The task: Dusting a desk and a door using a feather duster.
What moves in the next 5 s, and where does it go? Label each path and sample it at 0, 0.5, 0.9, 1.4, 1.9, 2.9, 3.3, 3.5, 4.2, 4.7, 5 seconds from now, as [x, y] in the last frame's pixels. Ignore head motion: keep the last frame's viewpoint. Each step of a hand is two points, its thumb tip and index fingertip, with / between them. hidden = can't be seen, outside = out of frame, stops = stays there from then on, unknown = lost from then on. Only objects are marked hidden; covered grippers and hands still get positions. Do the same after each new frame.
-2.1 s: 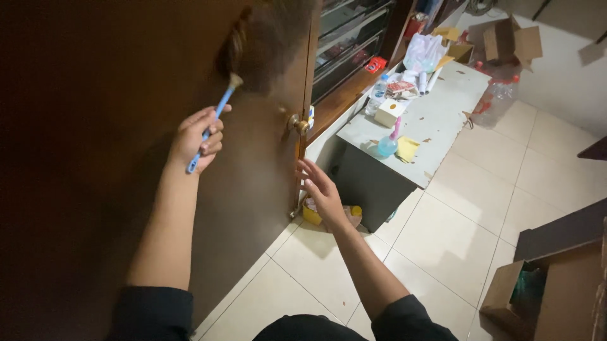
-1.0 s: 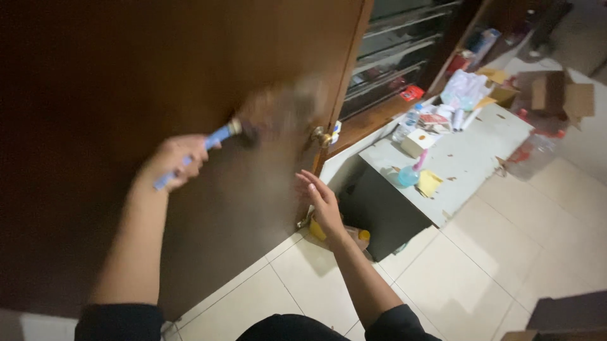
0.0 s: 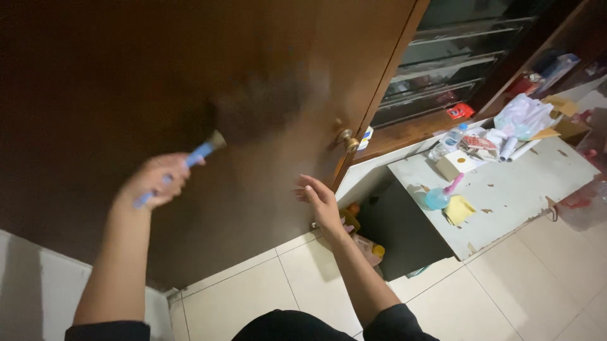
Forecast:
brown feather duster with blue handle: [243, 123] [211, 90] [233, 151] [226, 192] [233, 179] [198, 97] [227, 189] [220, 151] [225, 167] [223, 173] [216, 137]
left hand: [184, 170]/[197, 163] [148, 146]/[166, 141] [171, 180]/[185, 176] [185, 201]/[194, 202] [179, 194]/[191, 192] [142, 168]/[160, 159] [175, 206]/[184, 201] [155, 190]/[166, 179] [159, 192]/[170, 185] [166, 192]/[178, 186] [153, 184]/[168, 175]
right hand: [308, 187]/[301, 177] [298, 192]/[293, 182] [290, 198]/[287, 188] [285, 206]/[282, 196] [291, 212]/[287, 202] [326, 212]/[320, 203] [324, 212]/[317, 203] [322, 211]/[315, 201] [302, 213]/[297, 203] [292, 217]/[289, 206] [288, 221]/[286, 210]

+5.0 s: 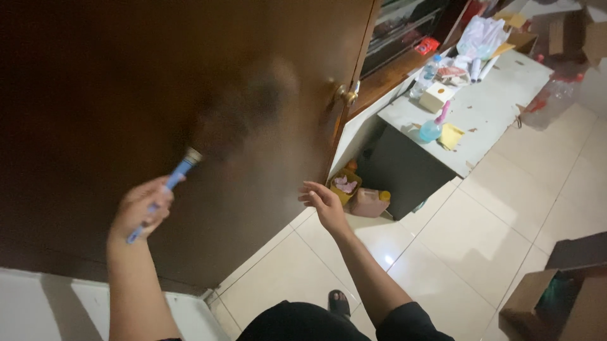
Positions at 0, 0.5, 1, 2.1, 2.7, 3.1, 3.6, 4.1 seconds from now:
brown feather duster with blue handle: [214, 134] [240, 193] [268, 108] [283, 45] [237, 102] [226, 219] [221, 187] [271, 201]
left hand: [171, 199]/[180, 186] [209, 208]/[214, 209] [232, 156]/[240, 152] [247, 99]/[258, 94] [202, 169]/[214, 159] [197, 243]/[201, 240] [193, 243]/[200, 233] [270, 245]/[277, 243]
right hand: [311, 193]/[305, 184] [310, 190]/[304, 181] [339, 187]/[330, 179] [358, 169]/[349, 162] [340, 184]/[332, 177] [324, 205]/[317, 198] [304, 229]/[296, 224] [283, 271]/[279, 280]

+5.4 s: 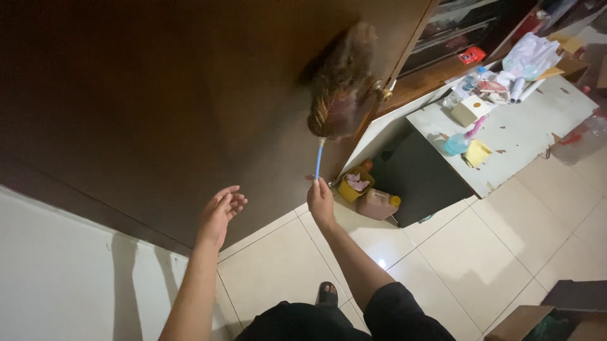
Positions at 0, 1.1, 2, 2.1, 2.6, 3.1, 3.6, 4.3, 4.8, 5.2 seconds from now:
brown feather duster with blue handle: [334, 106] [344, 103] [304, 97] [358, 88] [315, 81] [328, 65] [397, 59] [395, 51] [330, 79] [331, 87]
left hand: [227, 194]/[237, 188] [232, 207]/[241, 202] [245, 203]/[252, 199] [248, 204]/[254, 200] [283, 188]/[288, 184] [300, 180]/[305, 177] [285, 181]/[289, 177] [290, 160]/[296, 159] [326, 154]/[333, 159] [303, 133]/[305, 142]
right hand: [314, 181]/[304, 180] [325, 172]/[318, 177] [328, 172]/[323, 174] [346, 160]/[340, 162] [353, 153]/[350, 157] [359, 140]/[355, 147] [377, 129]/[368, 134] [371, 134]/[363, 139] [322, 175]/[321, 178] [347, 192]/[343, 189]

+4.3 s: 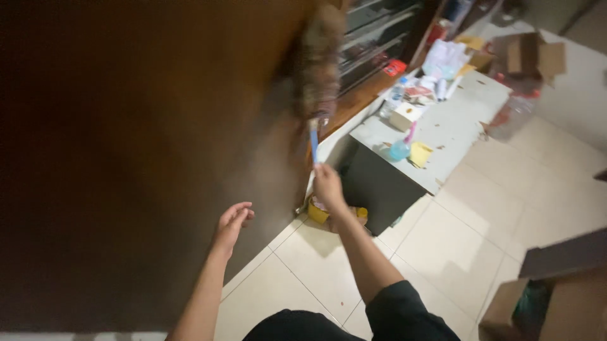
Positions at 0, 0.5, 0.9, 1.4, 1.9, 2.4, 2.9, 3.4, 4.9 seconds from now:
brown feather duster with blue handle: [316, 87] [261, 128] [266, 133] [270, 168] [254, 211] [262, 129] [262, 129] [257, 204] [277, 147]
left hand: [246, 211]/[253, 207] [277, 197]/[285, 199] [252, 181]/[256, 190] [245, 206]/[250, 210] [242, 237]/[248, 239] [248, 182]/[256, 185] [245, 181]/[253, 184] [240, 230]/[243, 232] [249, 189]/[254, 194]
right hand: [317, 165]/[312, 171] [277, 219]/[278, 222] [308, 228]/[304, 225] [317, 220]/[319, 204] [340, 215]/[347, 190] [347, 216]/[352, 192] [354, 224]/[357, 204] [338, 231]/[338, 217] [326, 260]/[332, 246]

